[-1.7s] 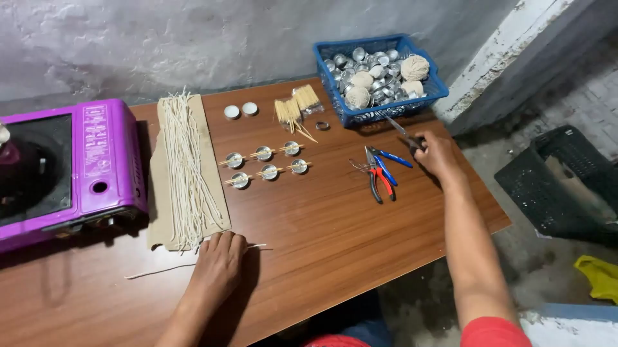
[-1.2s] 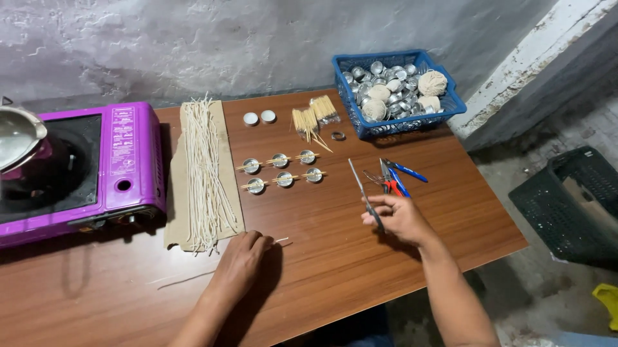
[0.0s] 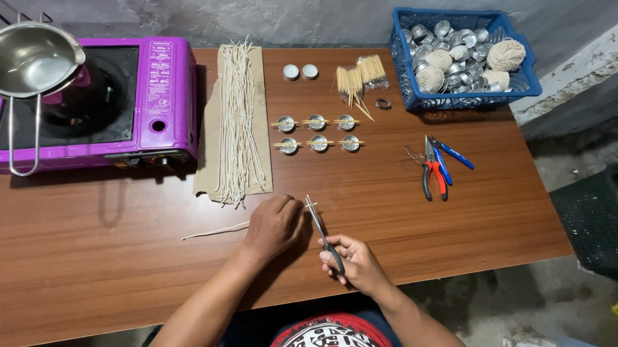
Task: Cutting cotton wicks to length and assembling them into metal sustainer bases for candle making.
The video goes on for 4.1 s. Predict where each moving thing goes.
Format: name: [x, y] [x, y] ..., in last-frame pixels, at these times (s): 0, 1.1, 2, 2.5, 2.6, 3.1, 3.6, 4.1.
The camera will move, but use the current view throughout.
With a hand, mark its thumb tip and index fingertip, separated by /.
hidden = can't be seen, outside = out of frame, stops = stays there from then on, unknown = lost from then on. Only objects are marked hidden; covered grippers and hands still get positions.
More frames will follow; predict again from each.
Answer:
black-handled scissors: [323, 237] [320, 233] [319, 231] [318, 231] [318, 231] [318, 231] [320, 231] [357, 201]
long cotton wick: [246, 225] [247, 224] [249, 224] [248, 224] [248, 224] [249, 225] [247, 227] [234, 226]
right hand: [322, 255]/[318, 245] [316, 251]/[314, 237] [314, 251]/[312, 237] [312, 251]/[311, 238] [313, 251]/[311, 237] [313, 251]/[312, 238] [313, 251]/[315, 235] [352, 226]/[354, 196]

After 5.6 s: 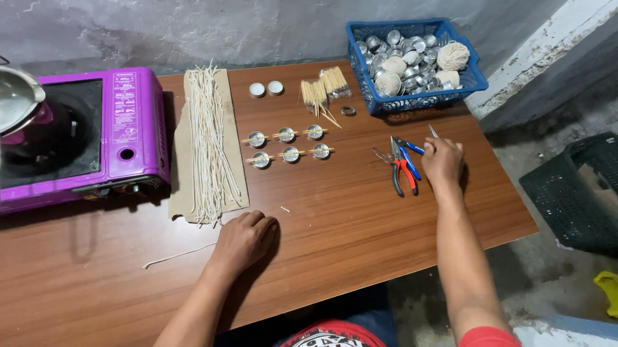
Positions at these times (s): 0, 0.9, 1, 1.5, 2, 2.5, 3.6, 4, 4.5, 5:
black-handled scissors: [436, 135] [447, 156] stops
small metal tealight cup: hidden hidden hidden hidden [390, 68] [320, 177] [303, 198] stops
right hand: [427, 146]/[427, 141] [378, 75]/[369, 55] [374, 77]/[369, 57] [376, 73]/[375, 59] [384, 78]/[395, 62] [322, 189]/[320, 168] [336, 158]/[332, 151] [316, 119]/[318, 119] [316, 117]/[320, 124] [331, 124]/[331, 126]

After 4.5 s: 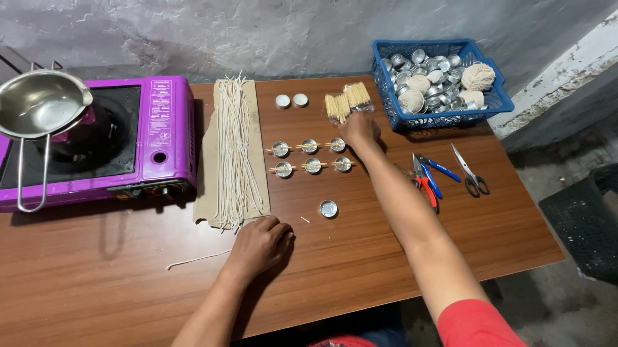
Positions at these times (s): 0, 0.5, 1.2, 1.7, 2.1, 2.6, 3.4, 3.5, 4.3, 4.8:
pair of wooden toothpicks: hidden [350, 129] [318, 201] [308, 210] [306, 208] [307, 209] stops
left hand: [290, 235]/[287, 230] [291, 235]/[288, 230] [308, 212]/[306, 202] [304, 208]/[294, 198] [299, 205]/[291, 198] [299, 205]/[291, 201] [302, 209]/[295, 199] stops
right hand: [340, 128]/[344, 136] [354, 136]/[354, 138] [325, 213]/[323, 213] [321, 219]/[317, 219] [317, 217]/[311, 211] [318, 217]/[313, 210] [319, 216]/[315, 212] [320, 216]/[316, 212] [317, 216]/[314, 212] [322, 218]/[318, 215]

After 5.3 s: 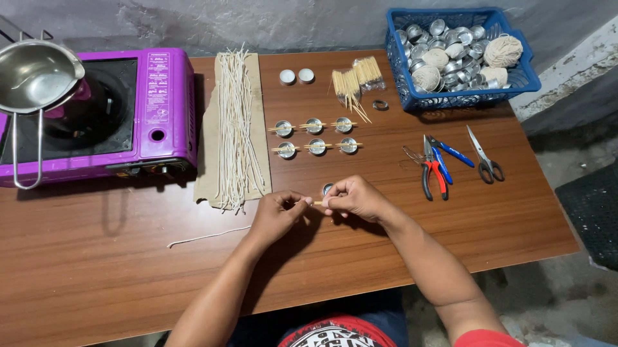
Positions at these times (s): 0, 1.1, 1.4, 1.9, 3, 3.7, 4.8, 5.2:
pair of wooden toothpicks: [316, 202] [301, 188] [301, 189] [301, 190] [301, 190] [310, 195] stops
thin metal wire: [412, 155] [412, 155] [403, 154] [394, 166] [385, 151] [317, 185] stops
left hand: [311, 203]/[312, 202] [302, 190]/[303, 191] [302, 192]/[303, 193] [301, 193]/[301, 194] [298, 193]/[299, 192] [308, 195]/[309, 196] stops
right hand: [327, 209]/[323, 205] [415, 157]/[419, 154] [404, 163]/[403, 160] [414, 161]/[410, 157] [397, 156]/[398, 151] [335, 191]/[335, 188] [327, 197]/[326, 190] [329, 187]/[328, 184]

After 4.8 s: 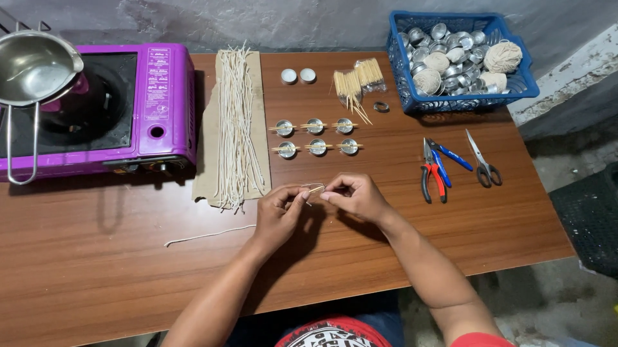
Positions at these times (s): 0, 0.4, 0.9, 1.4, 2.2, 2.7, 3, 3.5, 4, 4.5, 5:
thin metal wire: [313, 186] [315, 187] [315, 195] [314, 192] [312, 190] [306, 190] [312, 196] [316, 202] [328, 208] [348, 221] [339, 219]
left hand: [306, 194]/[308, 191] [306, 193]/[309, 193] [309, 201]/[311, 202] [310, 202]/[312, 202] [308, 197]/[310, 198] [306, 198]/[307, 200] [303, 195]/[305, 196] [302, 193]/[303, 194] [315, 199]/[317, 199] [305, 190]/[308, 191] [307, 192]/[308, 194]
right hand: [326, 198]/[325, 192] [329, 188]/[329, 185] [332, 196]/[325, 190] [335, 184]/[333, 176] [333, 179]/[332, 172] [334, 197]/[329, 191] [339, 181]/[335, 175] [338, 190]/[338, 188] [342, 174]/[340, 172] [329, 183]/[326, 180] [323, 185]/[321, 180]

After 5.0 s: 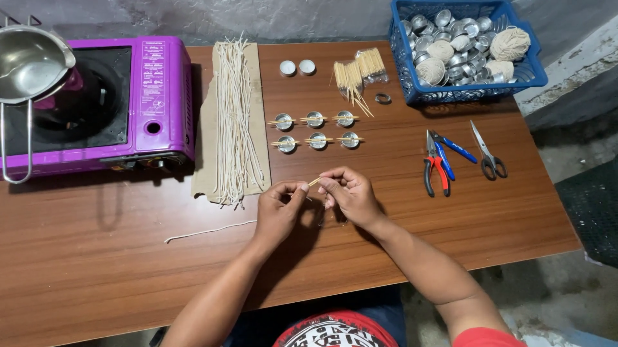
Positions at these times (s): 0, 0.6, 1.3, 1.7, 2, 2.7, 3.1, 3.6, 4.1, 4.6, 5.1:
pair of wooden toothpicks: [308, 185] [310, 188] [306, 185] [307, 185] [308, 187] [310, 189] [310, 190] [319, 182] [321, 184] [312, 185] [314, 185]
thin metal wire: [339, 214] [330, 217] [323, 215] [312, 224] [321, 233] [316, 211] [320, 214] [317, 202] [324, 215] [324, 214] [336, 220]
right hand: [322, 180]/[321, 175] [322, 179]/[320, 180] [316, 184]/[315, 184] [313, 191]/[311, 189] [313, 194]/[311, 191] [312, 194]/[311, 185] [312, 193]/[311, 186] [319, 183]/[317, 179] [319, 182]/[316, 179] [315, 188]/[313, 181] [316, 188]/[314, 182]

